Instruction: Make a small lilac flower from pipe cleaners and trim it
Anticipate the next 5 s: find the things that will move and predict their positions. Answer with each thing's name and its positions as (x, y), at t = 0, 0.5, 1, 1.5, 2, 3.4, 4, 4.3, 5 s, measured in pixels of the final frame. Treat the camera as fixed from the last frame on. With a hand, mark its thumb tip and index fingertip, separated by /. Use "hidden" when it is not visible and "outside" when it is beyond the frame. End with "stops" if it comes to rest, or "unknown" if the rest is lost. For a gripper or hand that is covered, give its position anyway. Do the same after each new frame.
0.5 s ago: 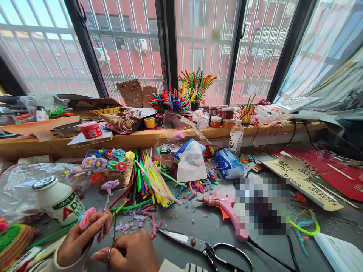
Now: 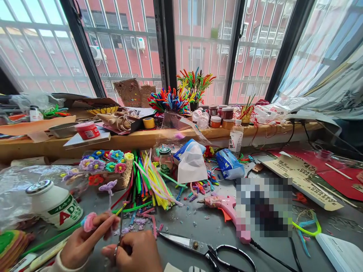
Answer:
lilac pipe cleaner flower: (109, 187) (110, 196) (115, 193) (119, 196) (124, 199) (132, 205) stops
small metal scissors: (120, 236) (137, 231) (134, 238) (121, 248) (118, 259) (128, 240) stops
left hand: (110, 223)/(118, 220) (124, 224)/(124, 222) (123, 224)/(121, 229) (118, 236)/(116, 240) (114, 244)/(114, 248) (117, 243)/(111, 251) (118, 237)/(122, 246) stops
right hand: (102, 253)/(107, 266) (123, 234)/(122, 237) (120, 244)/(126, 258) outside outside (114, 255)/outside (112, 256)/outside (112, 259)/outside (112, 256)/outside

